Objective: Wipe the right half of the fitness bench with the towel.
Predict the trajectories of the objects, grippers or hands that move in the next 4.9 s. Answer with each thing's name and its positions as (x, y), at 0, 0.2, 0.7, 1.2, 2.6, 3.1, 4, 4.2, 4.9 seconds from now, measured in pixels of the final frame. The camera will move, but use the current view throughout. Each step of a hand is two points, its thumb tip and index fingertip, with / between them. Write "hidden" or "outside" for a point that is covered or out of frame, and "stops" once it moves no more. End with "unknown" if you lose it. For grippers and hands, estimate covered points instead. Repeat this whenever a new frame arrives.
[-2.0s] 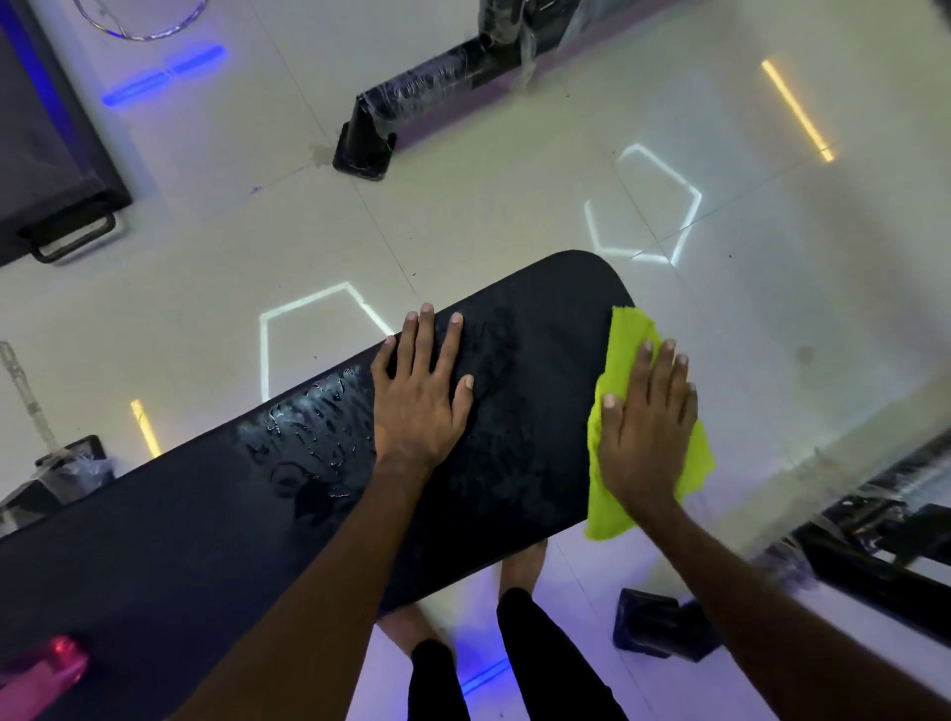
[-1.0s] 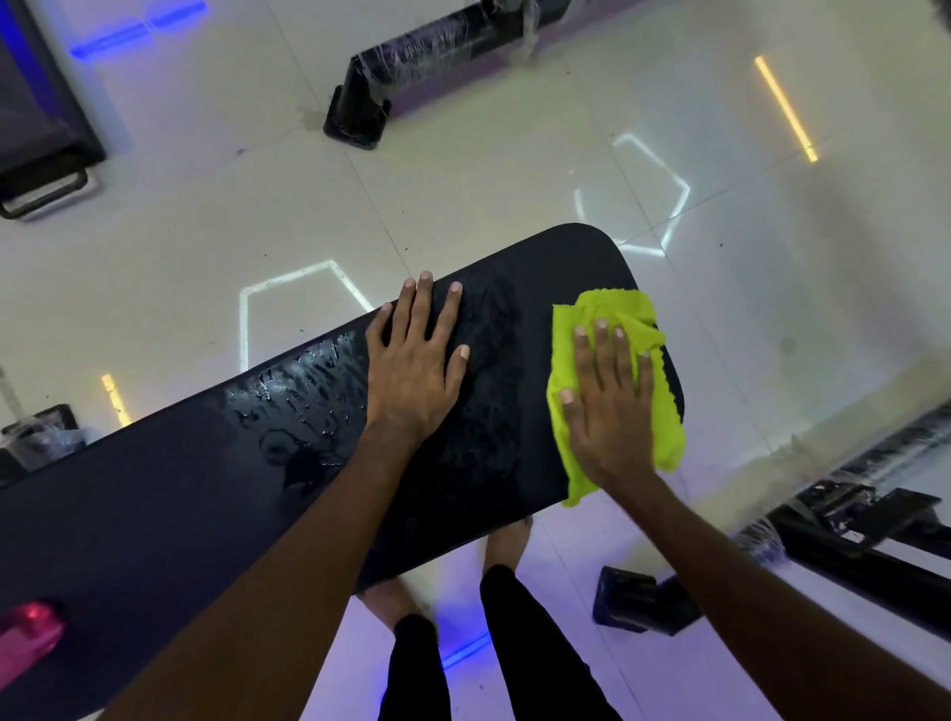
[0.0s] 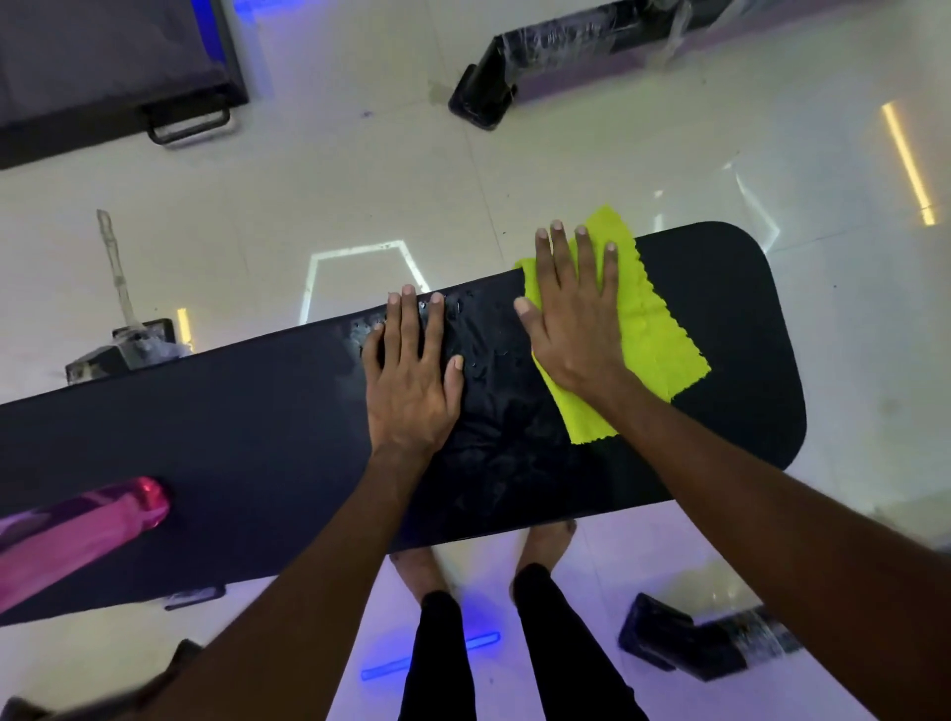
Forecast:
yellow-green towel: (609, 330) (618, 352) (596, 340) (585, 357) (591, 445) (574, 433) (507, 400) (486, 415) (441, 391)
left hand: (449, 353)/(425, 297) (448, 353)/(423, 296) (448, 353)/(424, 298) (447, 353)/(423, 298) (447, 351)/(423, 296) (394, 415)/(364, 362) (351, 450)/(306, 405) stops
right hand: (523, 297)/(549, 239) (561, 365)/(576, 301) (527, 296)/(537, 235) (521, 314)/(535, 251) (541, 428)/(594, 386) (522, 424)/(567, 375) (457, 376)/(469, 314) (416, 400)/(429, 334) (358, 372)/(327, 314)

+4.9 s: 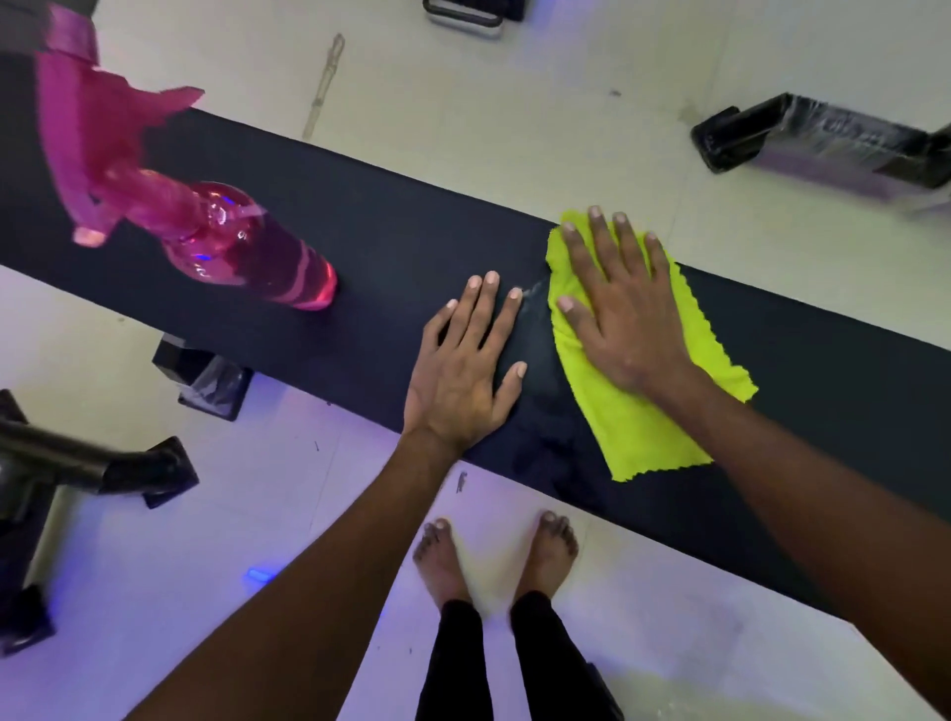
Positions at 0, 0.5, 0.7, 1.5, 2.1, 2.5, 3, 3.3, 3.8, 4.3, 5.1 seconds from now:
yellow-green towel: (636, 357) (577, 349) (591, 372) (549, 387) (561, 373) (507, 371) (469, 366) (464, 390) (460, 404) (541, 396) (494, 360)
left hand: (513, 355)/(504, 288) (451, 409)/(417, 340) (447, 411)/(405, 337) (442, 409)/(390, 342) (437, 416)/(393, 341) (412, 418)/(364, 347) (357, 410)/(327, 350) (336, 415)/(315, 347) (337, 415)/(309, 348) (368, 403)/(341, 339) (395, 401)/(376, 340)
right hand: (569, 293)/(580, 224) (505, 300)/(516, 237) (545, 347)/(583, 291) (484, 369)/(509, 309) (509, 335)/(520, 271) (433, 341)/(447, 274) (400, 357)/(397, 290) (407, 386)/(429, 321) (402, 397)/(424, 333) (504, 379)/(550, 326) (426, 334)/(440, 270)

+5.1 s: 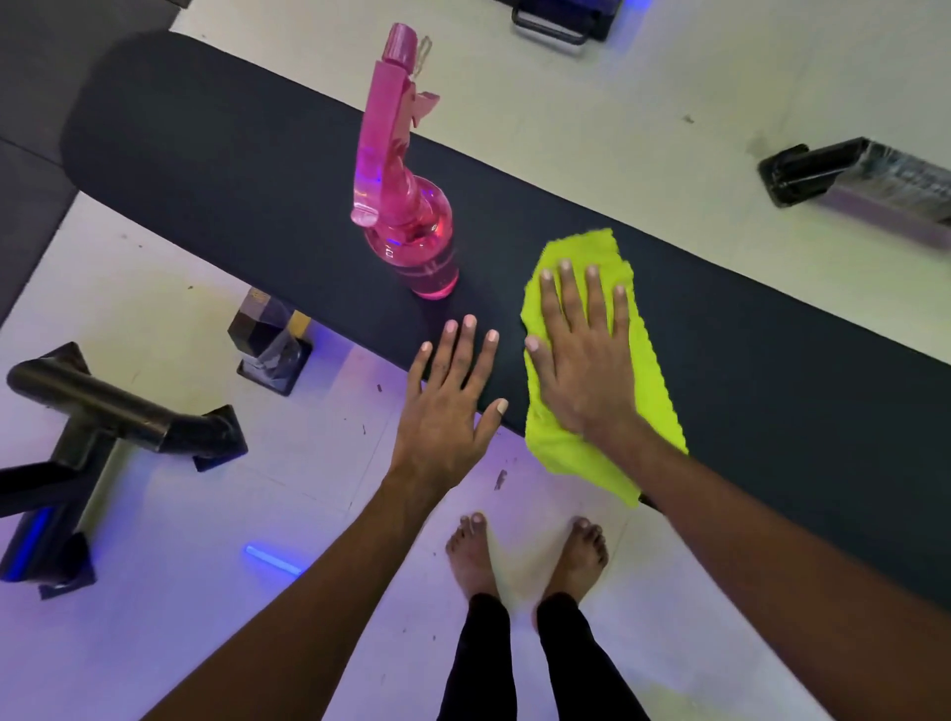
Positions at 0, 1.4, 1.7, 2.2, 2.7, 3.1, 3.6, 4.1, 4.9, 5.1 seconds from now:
yellow-green towel: (597, 364) (538, 364) (588, 376) (583, 354) (573, 339) (577, 342) (588, 328) (585, 329) (675, 352) (674, 390)
left hand: (496, 393)/(483, 334) (464, 390)/(443, 323) (465, 388)/(445, 323) (464, 386)/(445, 317) (490, 342)/(489, 334) (520, 340)/(520, 318) (536, 323)/(524, 297) (527, 303)/(519, 315) (574, 320)/(589, 298) (576, 330)/(592, 313)
right hand: (534, 333)/(553, 275) (493, 375)/(503, 314) (558, 321)/(604, 273) (552, 311)/(592, 260) (637, 314)/(642, 329) (622, 335)/(628, 344) (640, 269)/(654, 271) (633, 312)/(639, 322) (768, 350)/(778, 314) (778, 362)/(780, 330)

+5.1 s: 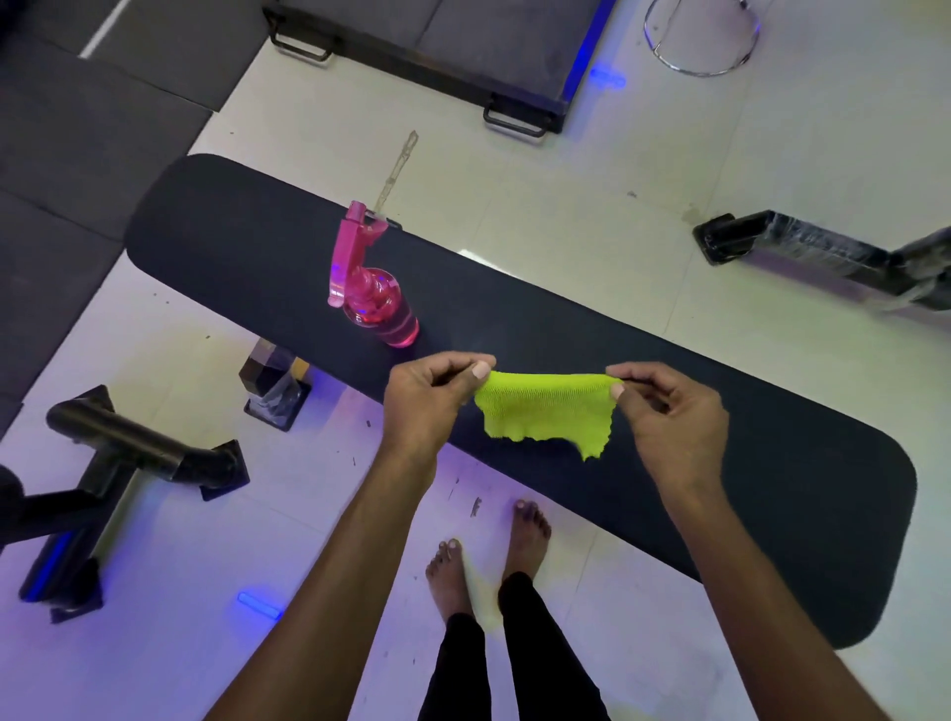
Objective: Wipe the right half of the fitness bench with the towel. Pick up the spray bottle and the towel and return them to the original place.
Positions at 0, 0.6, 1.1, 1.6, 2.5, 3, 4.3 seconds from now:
yellow-green towel: (547, 407) (519, 398) (498, 364) (480, 327) outside outside outside
pink spray bottle: (370, 293) (370, 293) (370, 293) (377, 285) hidden hidden outside
left hand: (482, 368)/(490, 356) (473, 387)/(477, 370) (386, 365)/(346, 350) (389, 271)/(373, 214) unknown
right hand: (619, 388)/(610, 367) (574, 407)/(579, 404) (508, 341)/(497, 334) (495, 302)/(484, 297) outside outside outside

